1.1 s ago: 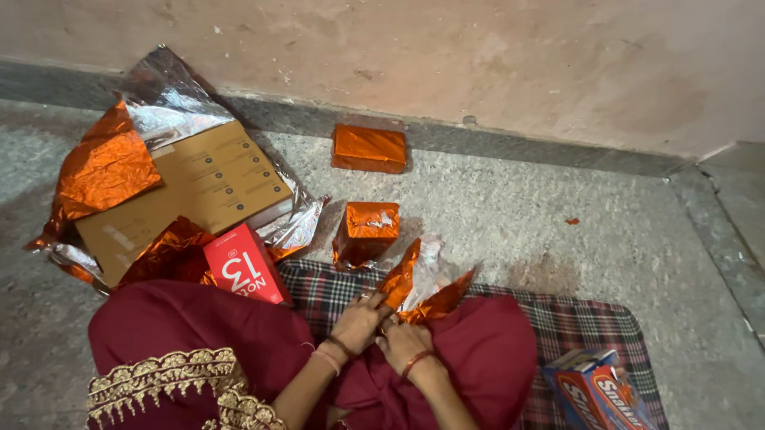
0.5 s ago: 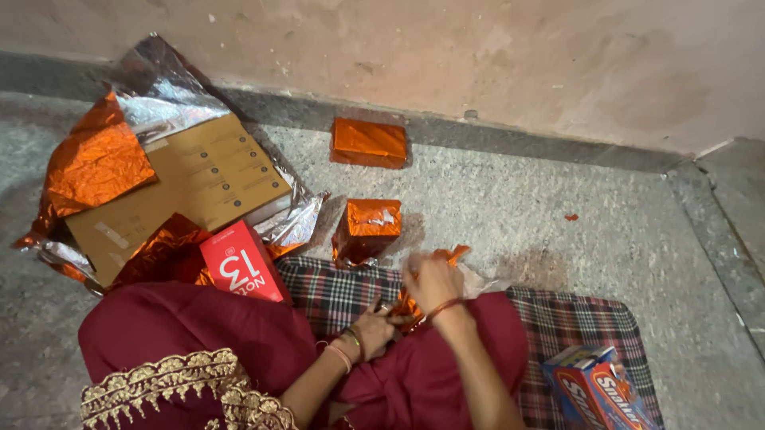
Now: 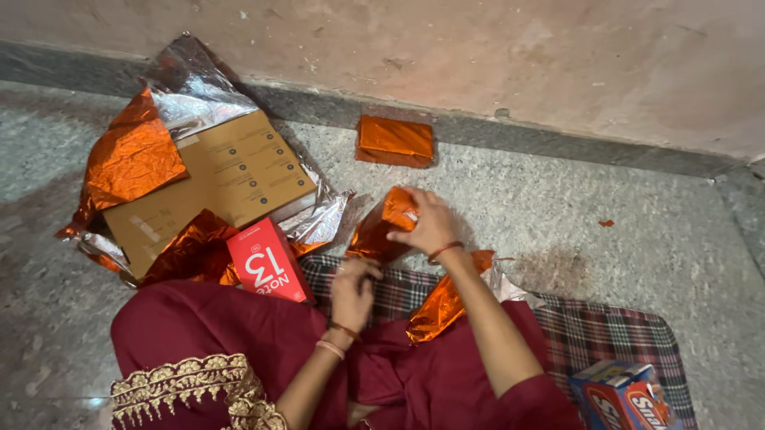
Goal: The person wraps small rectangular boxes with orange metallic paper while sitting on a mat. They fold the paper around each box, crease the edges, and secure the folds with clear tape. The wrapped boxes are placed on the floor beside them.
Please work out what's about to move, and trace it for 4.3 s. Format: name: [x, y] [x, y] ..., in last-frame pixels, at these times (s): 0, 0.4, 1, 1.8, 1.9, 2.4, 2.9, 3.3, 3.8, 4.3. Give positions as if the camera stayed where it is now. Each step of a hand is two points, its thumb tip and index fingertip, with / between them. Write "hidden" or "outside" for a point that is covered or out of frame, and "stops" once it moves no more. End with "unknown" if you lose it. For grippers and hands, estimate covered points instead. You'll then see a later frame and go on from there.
box partly wrapped in orange metallic paper: [385, 226] [396, 229] [374, 220] [376, 216] [378, 215] [393, 207] [389, 203] [390, 201] [392, 213] [386, 204]
left hand: [368, 282]/[375, 274] [363, 239]/[291, 204] [365, 227]/[297, 199] [378, 234]/[335, 172] [379, 235]/[338, 170] [379, 237]/[365, 168] [377, 234]/[371, 179] [388, 221]/[374, 186] [373, 218]/[374, 192] [364, 212]/[368, 186]
right hand: [390, 240]/[408, 188] [435, 228]/[436, 228] [410, 237]/[390, 235] [379, 224]/[399, 197] [378, 226]/[399, 198] [375, 233]/[393, 207] [374, 220]/[407, 178] [382, 213]/[410, 180] [408, 211]/[409, 192] [395, 199]/[414, 176]

